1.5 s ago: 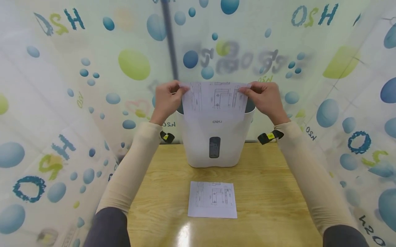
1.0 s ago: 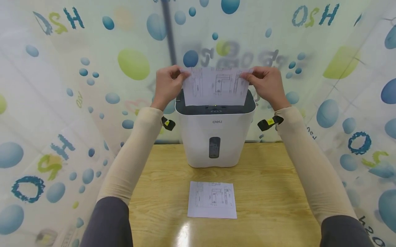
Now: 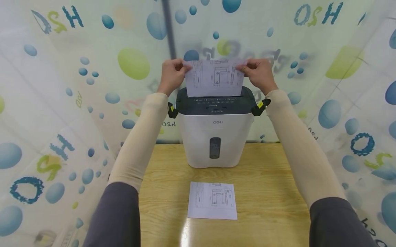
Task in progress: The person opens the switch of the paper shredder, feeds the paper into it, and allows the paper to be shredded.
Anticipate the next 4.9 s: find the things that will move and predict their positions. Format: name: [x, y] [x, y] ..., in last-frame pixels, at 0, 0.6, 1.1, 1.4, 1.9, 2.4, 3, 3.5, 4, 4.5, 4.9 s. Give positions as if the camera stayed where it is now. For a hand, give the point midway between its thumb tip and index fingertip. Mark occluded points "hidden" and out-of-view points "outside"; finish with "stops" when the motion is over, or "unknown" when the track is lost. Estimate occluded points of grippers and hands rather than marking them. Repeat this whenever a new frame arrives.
white paper sheet with printed diagram: [214, 78] [215, 82] [214, 82] [214, 84] [215, 88] [216, 90] [215, 94] hidden hidden hidden hidden
left hand: [187, 67] [188, 71] [187, 73] [188, 75] [190, 82] [191, 86] [193, 85] [189, 79] [177, 82] [165, 100] [163, 120]
right hand: [233, 67] [233, 70] [231, 70] [232, 75] [234, 82] [233, 86] [232, 86] [232, 85] [241, 88] [249, 100] [253, 116]

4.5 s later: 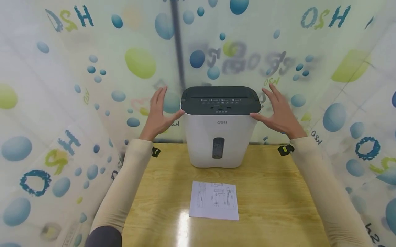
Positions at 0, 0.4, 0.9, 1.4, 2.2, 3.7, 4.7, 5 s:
left hand: [171, 99] [169, 119] [172, 143] [181, 164] [199, 190] [202, 200] [194, 192] [191, 191]
right hand: [254, 101] [258, 117] [253, 137] [244, 156] [223, 190] [222, 193] [227, 190] [229, 188]

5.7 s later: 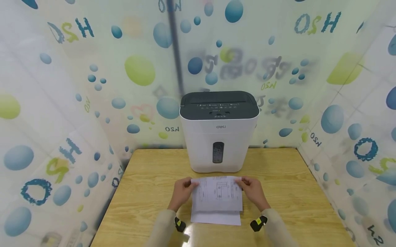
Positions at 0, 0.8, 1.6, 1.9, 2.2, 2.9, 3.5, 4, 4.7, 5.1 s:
white paper sheet with printed diagram: [217, 193] [217, 177] [218, 154] [219, 144] [220, 135] [220, 111] [220, 95] [219, 86] [218, 85] [218, 88]
left hand: [192, 186] [194, 168] [191, 147] [193, 136] [193, 127] [193, 101] [190, 86] [192, 76] [193, 76] [194, 80]
right hand: [233, 182] [234, 164] [236, 143] [239, 133] [242, 125] [244, 100] [244, 84] [241, 74] [238, 73] [238, 77]

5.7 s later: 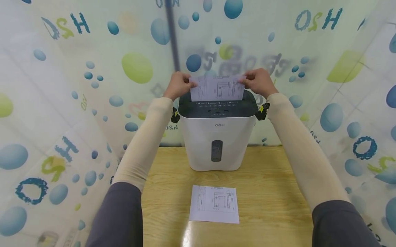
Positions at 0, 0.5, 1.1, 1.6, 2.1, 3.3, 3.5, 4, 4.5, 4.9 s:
white paper sheet with printed diagram: [217, 90] [217, 93] [217, 97] [216, 100] hidden hidden hidden hidden hidden hidden
left hand: [190, 86] [193, 89] [195, 90] [195, 85] [185, 84] [170, 120] [171, 128] [175, 151] [184, 173] [192, 188]
right hand: [236, 81] [236, 86] [235, 90] [232, 88] [239, 87] [258, 117] [257, 124] [251, 146] [239, 166] [229, 183]

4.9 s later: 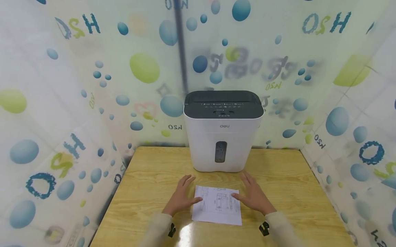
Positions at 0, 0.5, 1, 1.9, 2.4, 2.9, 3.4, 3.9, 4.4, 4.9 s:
white paper sheet with printed diagram: [217, 205] [217, 205] [217, 205] [217, 203] [219, 204] [220, 205] [220, 201] [220, 193] [221, 182] [221, 170]
left hand: [195, 188] [202, 202] [203, 205] [203, 203] [200, 195] [198, 195] [197, 189] [197, 184] [198, 173] [197, 161]
right hand: [233, 184] [224, 202] [224, 203] [226, 197] [231, 200] [232, 195] [234, 191] [235, 184] [236, 173] [237, 163]

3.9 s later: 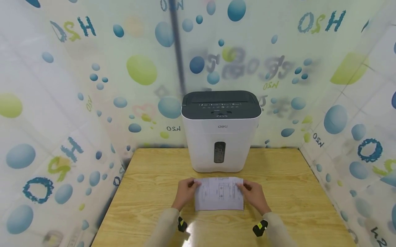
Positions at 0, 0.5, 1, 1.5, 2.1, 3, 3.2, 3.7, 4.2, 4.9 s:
white paper sheet with printed diagram: [219, 193] [219, 182] [219, 171] [220, 160] [220, 148] [220, 124] [220, 118] [220, 103] [221, 88] [221, 81]
left hand: [196, 185] [197, 174] [196, 162] [195, 152] [193, 140] [192, 115] [191, 109] [189, 91] [192, 76] [195, 71]
right hand: [235, 185] [235, 174] [235, 163] [237, 154] [239, 140] [242, 117] [243, 111] [243, 94] [245, 78] [241, 72]

